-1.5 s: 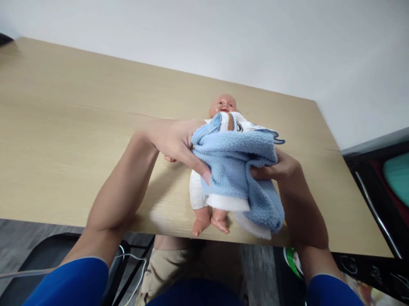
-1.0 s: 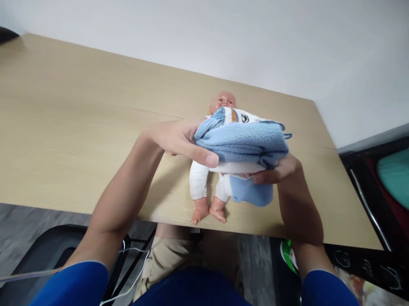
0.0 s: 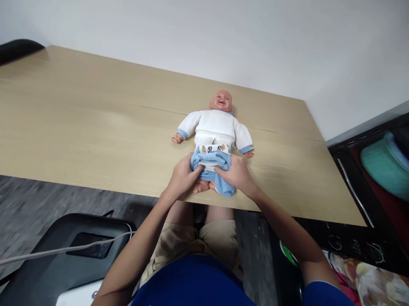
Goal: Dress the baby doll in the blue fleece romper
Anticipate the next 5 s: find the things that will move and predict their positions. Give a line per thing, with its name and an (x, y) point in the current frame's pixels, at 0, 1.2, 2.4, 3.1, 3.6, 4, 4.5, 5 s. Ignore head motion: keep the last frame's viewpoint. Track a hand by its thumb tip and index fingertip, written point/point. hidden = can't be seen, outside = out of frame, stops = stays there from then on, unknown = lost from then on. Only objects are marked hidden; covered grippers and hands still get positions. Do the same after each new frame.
blue fleece romper: (213, 166) (207, 174) (215, 160) (223, 162) (226, 162) (224, 161) (226, 162) (226, 158)
left hand: (202, 163)/(200, 163) (195, 177)/(193, 176) (195, 163)/(195, 151) (228, 154)/(229, 148) (225, 160)/(223, 160) (224, 166)/(224, 164) (228, 164)/(232, 162) (227, 161)/(229, 162)
right hand: (215, 165)/(214, 159) (208, 175)/(209, 170) (220, 165)/(218, 150) (231, 165)/(228, 158) (235, 157)/(235, 154) (241, 154)/(235, 155) (245, 167)/(239, 162) (242, 179)/(225, 163)

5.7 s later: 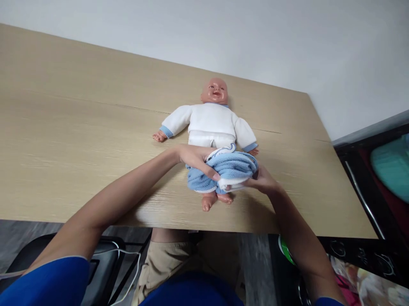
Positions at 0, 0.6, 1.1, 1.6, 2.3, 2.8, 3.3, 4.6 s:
blue fleece romper: (225, 170) (223, 191) (223, 191) (222, 185) (215, 175) (209, 162) (205, 169) (204, 158)
left hand: (219, 186)/(224, 183) (219, 187)/(226, 173) (215, 191)/(228, 169) (220, 191)/(231, 170) (215, 192)/(215, 173) (197, 148)/(191, 148) (193, 146)/(187, 148) (182, 145)/(183, 141)
right hand: (235, 183)/(227, 164) (222, 204)/(223, 195) (232, 204)/(236, 197) (234, 194)/(236, 186) (232, 186)/(234, 177) (231, 150)/(232, 153) (227, 154)/(226, 158) (233, 148)/(229, 144)

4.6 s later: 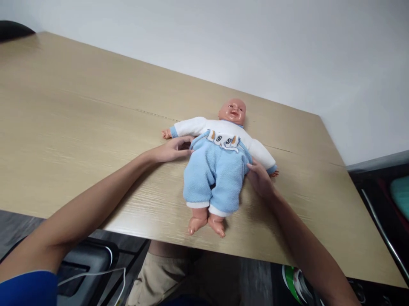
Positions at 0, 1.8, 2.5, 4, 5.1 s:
baby doll: (219, 156) (220, 162) (220, 162) (223, 167) (216, 163)
left hand: (196, 155)/(196, 150) (199, 140)/(201, 146) (200, 138)/(195, 142) (196, 143)/(197, 142) unknown
right hand: (246, 163)/(241, 158) (249, 161)/(245, 163) (247, 162)/(248, 163) (189, 137)/(187, 138) (196, 137)/(209, 141)

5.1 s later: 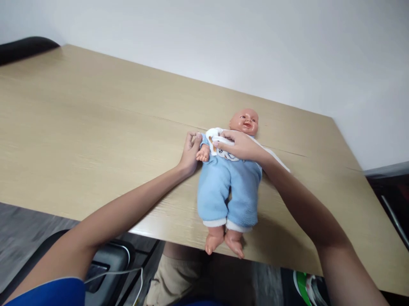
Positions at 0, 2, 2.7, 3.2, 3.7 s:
right hand: (212, 143)/(224, 146) (235, 134)/(240, 135) (234, 130)/(243, 133) (258, 152)/(260, 149) (280, 172)/(289, 162)

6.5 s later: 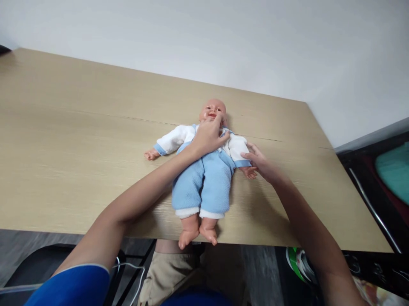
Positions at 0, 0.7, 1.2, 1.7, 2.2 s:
left hand: (227, 132)/(226, 126) (222, 132)/(226, 128) (237, 153)/(231, 151) (238, 147)/(238, 142) (239, 151)/(244, 141)
right hand: (240, 153)/(238, 146) (255, 152)/(255, 145) (236, 154)/(238, 159) (248, 158)/(254, 144) (242, 161)/(263, 140)

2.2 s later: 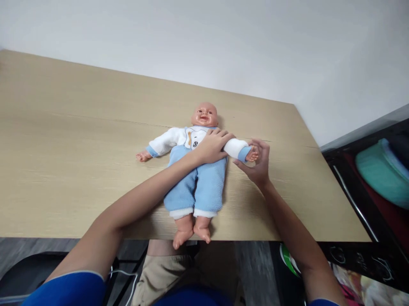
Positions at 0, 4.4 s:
blue fleece romper: (197, 173) (186, 162)
baby doll: (199, 162) (187, 149)
left hand: (230, 151)/(235, 142) (192, 103)/(198, 107)
right hand: (233, 161)/(252, 141) (229, 162)/(236, 167)

